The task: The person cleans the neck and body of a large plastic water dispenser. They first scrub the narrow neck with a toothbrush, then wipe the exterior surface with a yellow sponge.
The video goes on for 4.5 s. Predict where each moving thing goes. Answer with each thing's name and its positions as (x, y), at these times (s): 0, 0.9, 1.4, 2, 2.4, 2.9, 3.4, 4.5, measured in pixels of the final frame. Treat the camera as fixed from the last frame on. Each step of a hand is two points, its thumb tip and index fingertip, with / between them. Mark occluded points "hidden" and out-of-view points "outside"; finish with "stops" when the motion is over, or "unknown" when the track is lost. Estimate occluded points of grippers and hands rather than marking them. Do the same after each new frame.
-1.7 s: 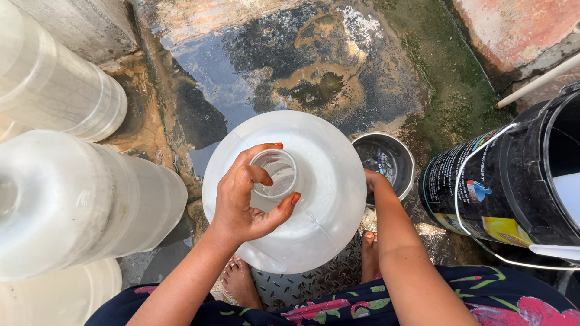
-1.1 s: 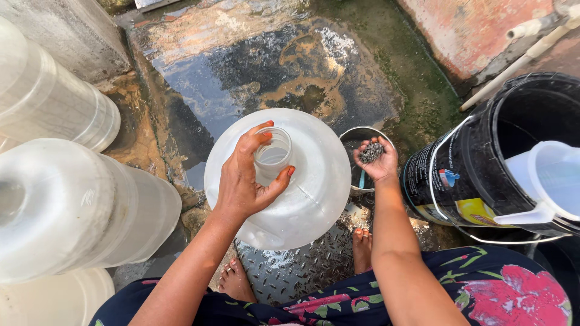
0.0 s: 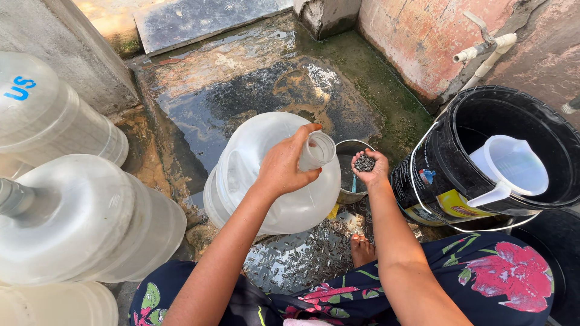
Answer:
large translucent plastic water jug: (270, 177) (284, 173) (280, 176) (281, 177) (278, 175) (273, 171) (265, 168) (255, 159)
handful of dark gravel: (364, 163) (383, 116) (376, 115) (376, 119) (373, 117) (379, 115) hidden hidden
left hand: (317, 172)/(317, 126) (348, 154)/(345, 124) (349, 155)/(343, 125) (346, 154)/(341, 126) (344, 153)/(339, 127) (337, 153)/(332, 123) (276, 165)/(261, 135) (265, 164)/(252, 135)
right hand: (368, 151)/(368, 149) (412, 98)/(389, 100) (394, 99)/(379, 102) (403, 96)/(371, 109) (407, 95)/(363, 102) (405, 101)/(395, 103) (332, 167)/(336, 168) (323, 179)/(330, 168)

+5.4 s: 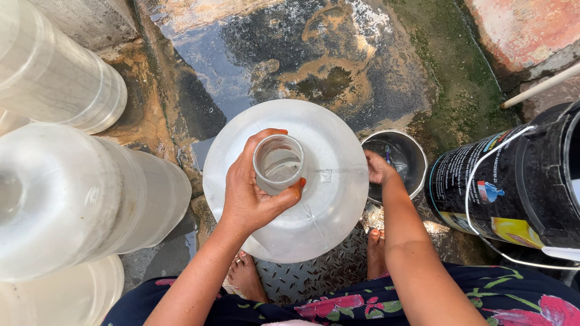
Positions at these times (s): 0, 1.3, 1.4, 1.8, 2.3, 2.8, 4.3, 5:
large translucent plastic water jug: (285, 181) (312, 222) (319, 222) (325, 216) (320, 207) (322, 204) (279, 193) (242, 220)
handful of dark gravel: hidden (414, 153) (428, 145) (466, 139) (479, 150) (488, 160) hidden hidden
left hand: (299, 184)/(286, 137) (352, 196)/(332, 140) (375, 203)/(368, 146) (413, 201)/(429, 147) (425, 196)/(443, 146) (425, 195)/(442, 140) (318, 203)/(311, 149) (281, 207)/(267, 163)
right hand: (357, 149)/(348, 154) (426, 144)/(426, 138) (442, 136)/(442, 129) (506, 119)/(491, 113) (560, 133)/(495, 123) (577, 148)/(476, 130) (365, 153)/(372, 147) (364, 155)/(367, 147)

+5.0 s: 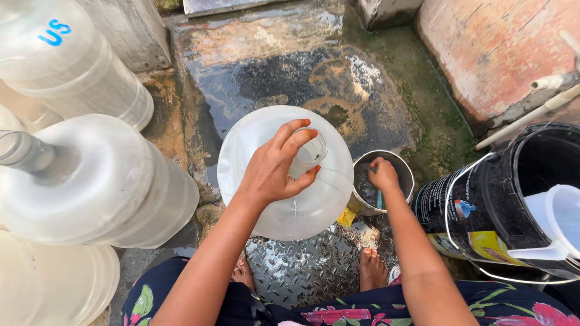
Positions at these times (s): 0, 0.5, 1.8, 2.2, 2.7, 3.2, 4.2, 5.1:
large translucent plastic water jug: (285, 173) (272, 193) (271, 186) (274, 193) (277, 195) (303, 213) (309, 201) (303, 210)
purple and teal toothbrush: (379, 198) (379, 198) (390, 187) (410, 145) (425, 127) (344, 188) (327, 177) (319, 140)
left hand: (315, 168)/(312, 130) (305, 176)/(306, 140) (287, 172)/(286, 143) (289, 179)/(288, 146) (289, 187)/(281, 153) (325, 226)/(336, 159) (324, 212)/(331, 161) (319, 179)/(325, 173)
right hand: (369, 171)/(372, 165) (373, 177)/(383, 174) (375, 185)/(386, 176) (413, 145)/(414, 143) (455, 140)/(455, 131) (359, 208)/(349, 194) (327, 168)/(326, 166) (392, 123)/(395, 100)

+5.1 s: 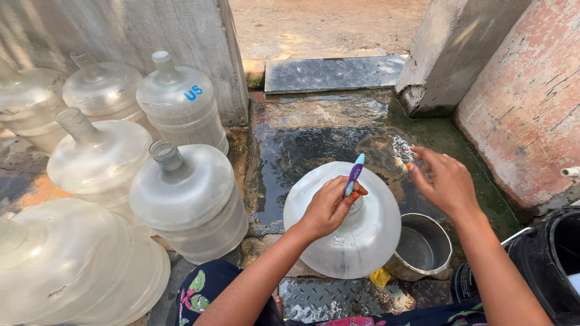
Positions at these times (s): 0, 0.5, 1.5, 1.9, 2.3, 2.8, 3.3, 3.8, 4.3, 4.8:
purple and teal toothbrush: (354, 176) (373, 186) (362, 200) (389, 189) (364, 195) (358, 199) (362, 188) (376, 181) (398, 174) (373, 182)
left hand: (356, 195)/(360, 193) (373, 202)/(375, 191) (376, 225)/(366, 190) (369, 222)/(362, 190) (366, 230)/(365, 196) (368, 227)/(365, 192) (356, 204)/(365, 188) (341, 177)/(360, 188) (346, 179)/(360, 186) (347, 180)/(362, 187)
right hand: (411, 165)/(413, 151) (370, 186)/(373, 179) (371, 182)/(365, 191) (414, 173)/(398, 179) (377, 176)/(368, 183) (365, 178)/(360, 186) (368, 173)/(364, 182) (397, 158)/(387, 170) (424, 148)/(408, 162) (386, 161)/(379, 174)

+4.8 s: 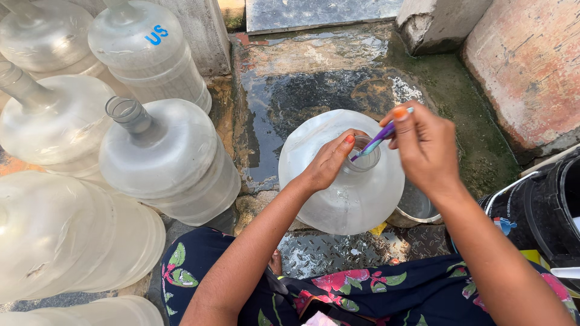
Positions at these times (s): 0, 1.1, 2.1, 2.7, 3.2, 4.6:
purple and teal toothbrush: (379, 138) (367, 156) (390, 149) (387, 153) (403, 153) (392, 141)
left hand: (348, 136)/(366, 142) (359, 187)/(369, 131) (357, 190)/(369, 135) (357, 191)/(369, 140) (357, 194)/(359, 149) (382, 181)/(366, 143)
right hand: (396, 110)/(386, 127) (375, 129)/(371, 140) (418, 121)/(404, 136) (406, 129)/(399, 144) (428, 122)/(414, 140) (416, 112)/(397, 130)

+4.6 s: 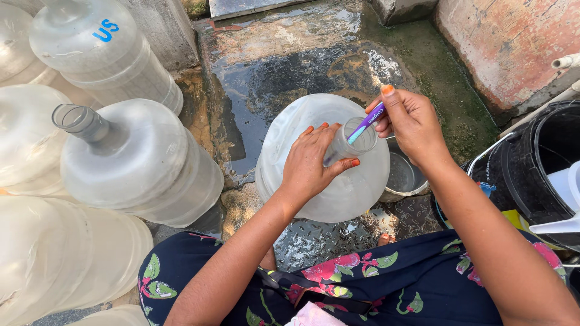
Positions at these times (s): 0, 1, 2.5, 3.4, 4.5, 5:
purple and teal toothbrush: (365, 123) (351, 147) (347, 153) (339, 165) (356, 155) (386, 155)
left hand: (359, 166)/(339, 129) (338, 203)/(340, 131) (353, 182)/(339, 133) (334, 191)/(343, 147) (319, 187)/(347, 147) (318, 186)/(348, 148)
right hand: (387, 91)/(370, 111) (351, 136)/(352, 136) (344, 143)/(346, 145) (338, 155)/(343, 154) (364, 139)/(363, 143) (397, 137)/(392, 139)

